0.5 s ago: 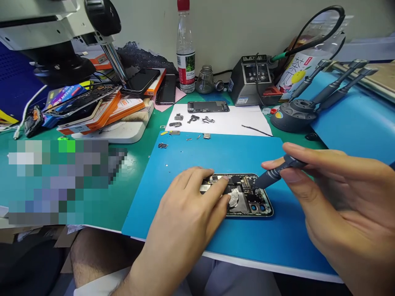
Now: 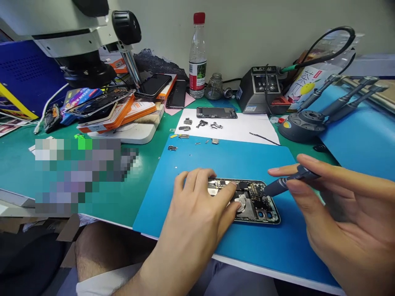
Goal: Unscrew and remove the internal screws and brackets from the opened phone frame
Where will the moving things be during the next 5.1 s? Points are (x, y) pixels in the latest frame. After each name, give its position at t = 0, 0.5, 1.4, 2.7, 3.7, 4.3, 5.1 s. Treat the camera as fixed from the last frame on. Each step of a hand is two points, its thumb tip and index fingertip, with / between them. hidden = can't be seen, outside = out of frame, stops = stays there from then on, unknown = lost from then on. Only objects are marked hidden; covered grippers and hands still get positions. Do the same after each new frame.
opened phone frame: (243, 201) (241, 202) (237, 205) (237, 207) (231, 199) (230, 200) (222, 202)
dark gray precision screwdriver: (284, 183) (273, 173) (256, 155) (253, 169) (234, 159) (224, 159) (237, 161)
left hand: (235, 199)/(236, 183) (234, 200)/(234, 182) (220, 193)/(229, 177) (226, 199)/(228, 185) (222, 195)/(227, 186) (222, 195)/(227, 184) (186, 192)/(197, 200)

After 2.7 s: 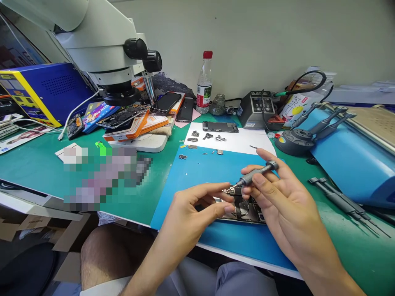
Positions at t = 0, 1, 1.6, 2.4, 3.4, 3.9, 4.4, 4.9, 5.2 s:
opened phone frame: (242, 207) (237, 203) (237, 204) (232, 203) (233, 204) stops
dark gray precision screwdriver: (253, 176) (238, 168) (230, 167) (241, 169) (230, 170) stops
left hand: (232, 200)/(233, 189) (228, 199)/(232, 191) (228, 198)/(232, 190) (199, 194)/(207, 202) (220, 200)/(226, 188) stops
right hand: (254, 171)/(258, 150) (230, 174)/(239, 146) (235, 168)/(228, 145) (234, 173)/(242, 144) (232, 176)/(226, 149) (234, 172)/(223, 150) (235, 169)/(227, 149) (236, 169)/(226, 151) (232, 172)/(226, 152)

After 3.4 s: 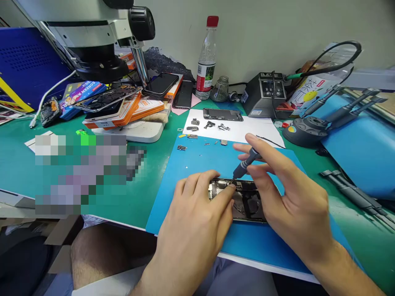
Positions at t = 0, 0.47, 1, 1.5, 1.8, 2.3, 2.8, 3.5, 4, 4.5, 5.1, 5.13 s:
opened phone frame: (241, 201) (240, 201) (241, 201) (241, 201) (241, 201) (235, 199) (248, 203) stops
dark gray precision screwdriver: (246, 164) (244, 165) (246, 164) (246, 166) (247, 164) (222, 157) (252, 155) (291, 173) (293, 175) (289, 175) stops
left hand: (228, 197)/(234, 184) (227, 198)/(234, 185) (227, 197)/(234, 185) (227, 198)/(235, 185) (229, 198)/(234, 185) (214, 202)/(222, 201) (187, 183)/(195, 179) (253, 186)/(255, 187) (249, 188)/(261, 185) (253, 192)/(258, 188) (254, 195)/(261, 196) (254, 196)/(262, 195)
right hand: (245, 171)/(246, 137) (248, 166)/(241, 138) (249, 162)/(243, 138) (251, 163)/(244, 139) (245, 166)/(244, 141) (218, 154)/(218, 138) (251, 146)/(253, 125) (297, 172)/(303, 141) (300, 172)/(305, 142) (296, 172)/(297, 143) stops

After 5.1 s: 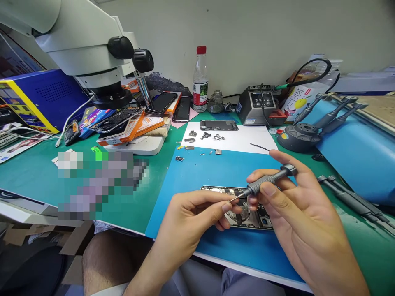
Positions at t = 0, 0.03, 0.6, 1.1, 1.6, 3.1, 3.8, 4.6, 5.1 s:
opened phone frame: (239, 210) (239, 210) (239, 210) (239, 210) (247, 210) (246, 210) (245, 213) (239, 207) (240, 206)
dark gray precision screwdriver: (263, 183) (263, 183) (261, 183) (276, 176) (288, 173) (277, 175) (321, 199) (300, 165) (295, 173)
left hand: (234, 200)/(241, 200) (234, 200)/(241, 200) (230, 199)/(239, 200) (226, 196)/(238, 191) (234, 209)/(242, 201) (233, 207)/(242, 199) (241, 225)/(242, 201) (236, 218)/(235, 205) (233, 217)/(233, 205)
right hand: (266, 177)/(270, 153) (266, 176)/(271, 153) (265, 178)/(268, 152) (283, 168)/(284, 146) (273, 180)/(295, 147) (278, 174)/(276, 152) (325, 196)/(313, 180) (302, 162)/(292, 160) (291, 170)/(282, 169)

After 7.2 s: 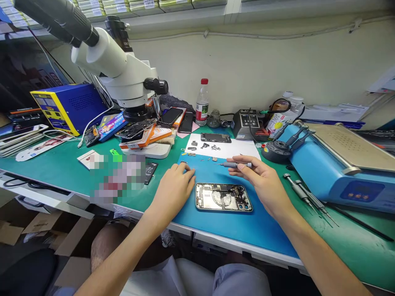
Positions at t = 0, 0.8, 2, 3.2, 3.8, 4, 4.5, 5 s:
dark gray precision screwdriver: (235, 165) (269, 184) (285, 193) stops
light gray precision screwdriver: (298, 190) hidden (205, 161) (208, 166) (208, 168) (225, 159) (229, 158) (224, 160)
left hand: (192, 175)/(196, 173) (192, 178)/(198, 172) (186, 178)/(190, 175) (181, 171)/(187, 173) (179, 174)/(185, 174) (198, 176)/(199, 166) (215, 171)/(214, 169) (213, 174)/(214, 172)
right hand: (236, 161)/(231, 158) (276, 185)/(271, 178) (207, 161)/(208, 159) (209, 164)/(209, 162) (208, 163)/(209, 160) (226, 151)/(227, 143) (226, 157)/(232, 138) (224, 159)/(227, 140)

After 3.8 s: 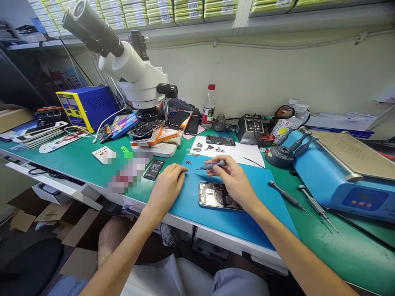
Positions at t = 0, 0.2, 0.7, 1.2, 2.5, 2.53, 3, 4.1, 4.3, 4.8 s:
opened phone frame: (221, 197) (221, 197) (221, 197) (221, 197) (230, 198) (230, 198) (229, 189) stops
light gray precision screwdriver: (212, 166) (228, 159) (232, 157) (227, 159) (258, 164) (261, 166) (265, 181) (251, 182) stops
left hand: (184, 172)/(190, 172) (203, 174)/(203, 166) (218, 170)/(218, 168) (216, 172)/(218, 171) (233, 204)/(228, 187) (234, 207)/(228, 188) (230, 197)/(234, 196) (228, 198)/(238, 202) stops
right hand: (212, 163)/(213, 160) (230, 152)/(231, 145) (229, 157)/(236, 141) (227, 159)/(231, 143) (255, 158)/(264, 147) (258, 160)/(269, 150) (258, 184)/(273, 169) (244, 191)/(254, 172) stops

